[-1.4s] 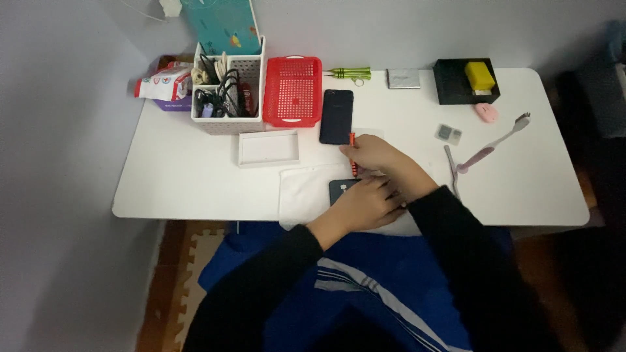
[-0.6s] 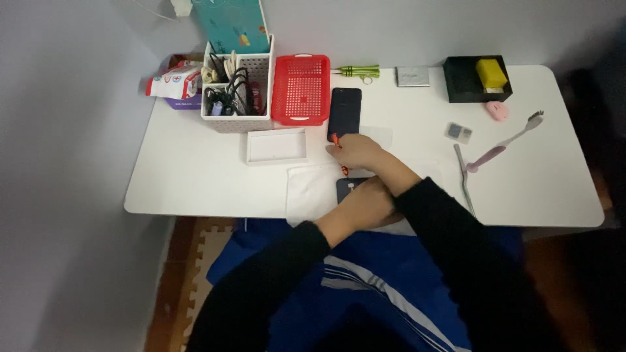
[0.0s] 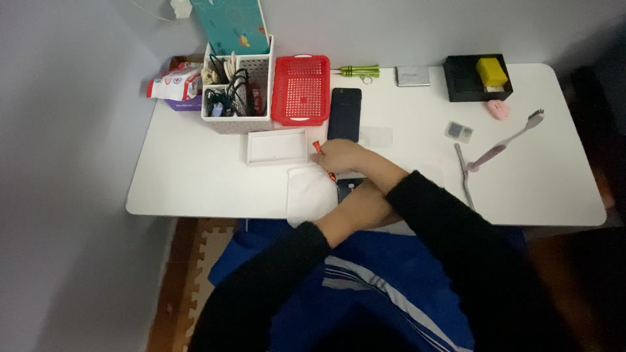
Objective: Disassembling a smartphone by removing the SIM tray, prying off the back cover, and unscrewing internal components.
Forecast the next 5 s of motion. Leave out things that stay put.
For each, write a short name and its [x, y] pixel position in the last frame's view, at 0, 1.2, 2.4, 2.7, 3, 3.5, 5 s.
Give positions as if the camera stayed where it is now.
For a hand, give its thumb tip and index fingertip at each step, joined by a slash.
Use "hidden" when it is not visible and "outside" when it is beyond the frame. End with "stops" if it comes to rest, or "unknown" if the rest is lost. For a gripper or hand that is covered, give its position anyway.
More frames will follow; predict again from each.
red precision screwdriver: [326, 163] [540, 226] [444, 180] [446, 180] [443, 181] [441, 179] [443, 184]
dark phone back cover: [359, 192] [290, 177] [296, 149] [307, 126] [293, 65] [306, 100] [311, 100]
left hand: [409, 212]/[394, 207] [295, 159]/[289, 136] [288, 165]/[283, 153] [299, 125]/[294, 111] [301, 40]/[287, 38] [320, 75]/[313, 68] [313, 179]/[305, 165]
right hand: [312, 160]/[327, 165] [568, 222]/[539, 203] [457, 174]/[438, 167] [457, 176]/[443, 164] [453, 176]/[442, 161] [450, 173]/[440, 161] [448, 176]/[434, 169]

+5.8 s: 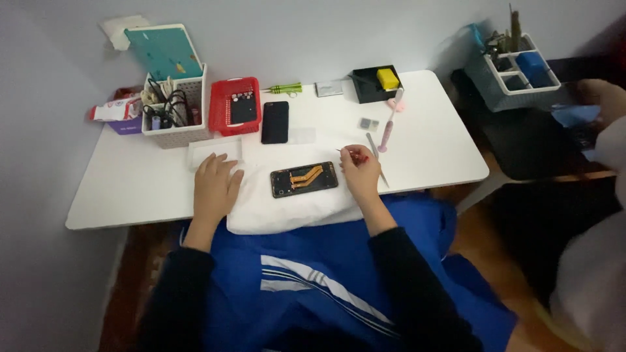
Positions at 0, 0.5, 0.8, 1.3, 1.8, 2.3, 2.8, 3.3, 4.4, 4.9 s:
red precision screwdriver: [355, 156] [355, 153] [359, 152] [355, 156] [353, 152] [352, 141] [351, 146] [348, 147] [331, 136] [334, 134]
left hand: [241, 169]/[235, 163] [245, 171]/[236, 162] [300, 186]/[288, 156] [316, 191]/[308, 167] [313, 186]/[308, 162] [311, 185]/[306, 160] [311, 183]/[299, 160] [313, 185]/[299, 159] [335, 135]/[335, 122] [341, 139]/[334, 136]
right hand: [344, 150]/[346, 149] [347, 149]/[345, 153] [352, 147]/[349, 156] [349, 150]/[346, 160] [346, 148]/[343, 151] [349, 136]/[343, 147] [346, 142]/[341, 149] [343, 144]/[339, 151] [331, 150]/[327, 151] [333, 130]/[332, 119]

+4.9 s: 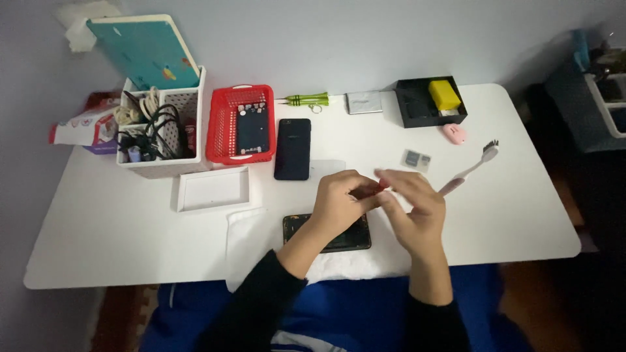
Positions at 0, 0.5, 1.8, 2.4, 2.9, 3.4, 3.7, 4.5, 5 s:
red precision screwdriver: [379, 190] [374, 198] stops
left hand: [386, 193]/[376, 188] [378, 209]/[373, 194] [373, 205]/[381, 190] [380, 213]/[371, 193] [377, 209]/[377, 194] stops
right hand: [380, 188]/[379, 173] [368, 194]/[362, 185] [367, 186]/[363, 179] [367, 188]/[363, 179] [369, 189]/[365, 180] [364, 192]/[361, 184] [367, 190]/[364, 182] stops

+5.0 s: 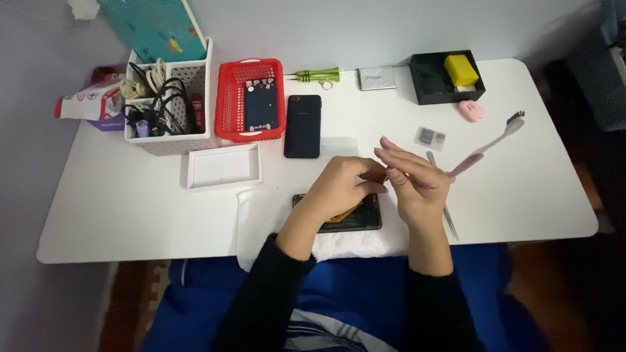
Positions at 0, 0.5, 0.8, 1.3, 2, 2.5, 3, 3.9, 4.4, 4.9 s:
red precision screwdriver: [384, 178] [384, 177] [383, 177] [381, 178] [380, 179] [378, 181] [380, 180] [387, 176] [413, 173] [409, 174]
left hand: [386, 189]/[390, 177] [386, 189]/[390, 177] [387, 187]/[389, 176] [392, 188]/[392, 174] [391, 191]/[384, 170] [388, 185]/[386, 177] [386, 180]/[386, 182] [383, 178]/[392, 168] [364, 190]/[374, 178] [364, 187]/[370, 181]
right hand: [386, 166]/[383, 158] [386, 166]/[383, 159] [386, 166]/[383, 158] [383, 167]/[381, 158] [382, 168]/[379, 160] [376, 174]/[371, 167] [378, 172]/[374, 165] [389, 170]/[384, 164] [424, 159]/[420, 151] [419, 157]/[414, 150]

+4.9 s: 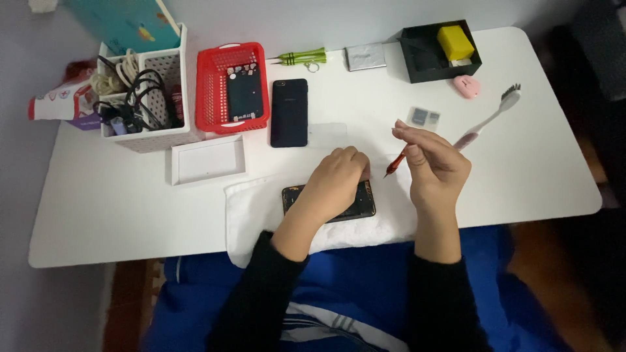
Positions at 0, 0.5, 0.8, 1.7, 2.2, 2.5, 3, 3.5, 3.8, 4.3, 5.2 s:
red precision screwdriver: [397, 161] [397, 163] [396, 164] [396, 167] [391, 163] [398, 161] [394, 159] [391, 160] [387, 173] [380, 173] [371, 181]
tiny dark screw: [366, 178] [323, 134] [321, 156] hidden hidden hidden [324, 153] stops
left hand: [353, 175]/[360, 168] [317, 134]/[313, 124] [317, 156]/[324, 136] [320, 149]/[330, 126] [327, 153]/[335, 145] [346, 172]/[348, 157] [371, 213]/[359, 178] [369, 212]/[358, 178] [365, 209]/[362, 179] [377, 186]/[379, 167] [379, 187]/[381, 176]
right hand: [406, 142]/[402, 135] [407, 142]/[401, 133] [404, 142]/[400, 133] [405, 145]/[399, 137] [381, 159]/[390, 134] [391, 153]/[390, 158] [390, 149]/[385, 160] [385, 151]/[383, 161] [378, 169]/[378, 176] [377, 177]/[375, 166] [371, 171]/[361, 161]

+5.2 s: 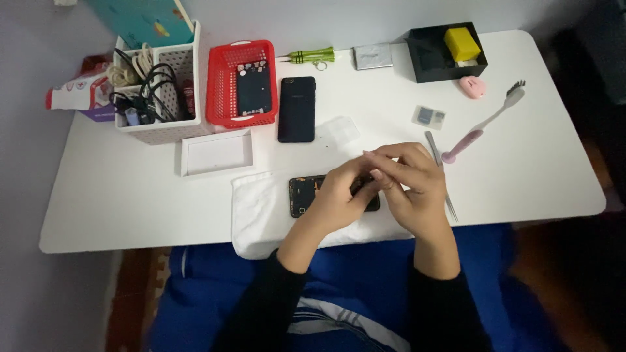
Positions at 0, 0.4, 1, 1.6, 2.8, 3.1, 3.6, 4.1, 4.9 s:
left hand: [382, 181]/[384, 171] [386, 180]/[384, 164] [380, 182]/[385, 165] [382, 183]/[381, 168] [382, 183]/[371, 174] [380, 182]/[379, 172] [385, 184]/[375, 172] [381, 180]/[379, 168] [378, 179]/[383, 169]

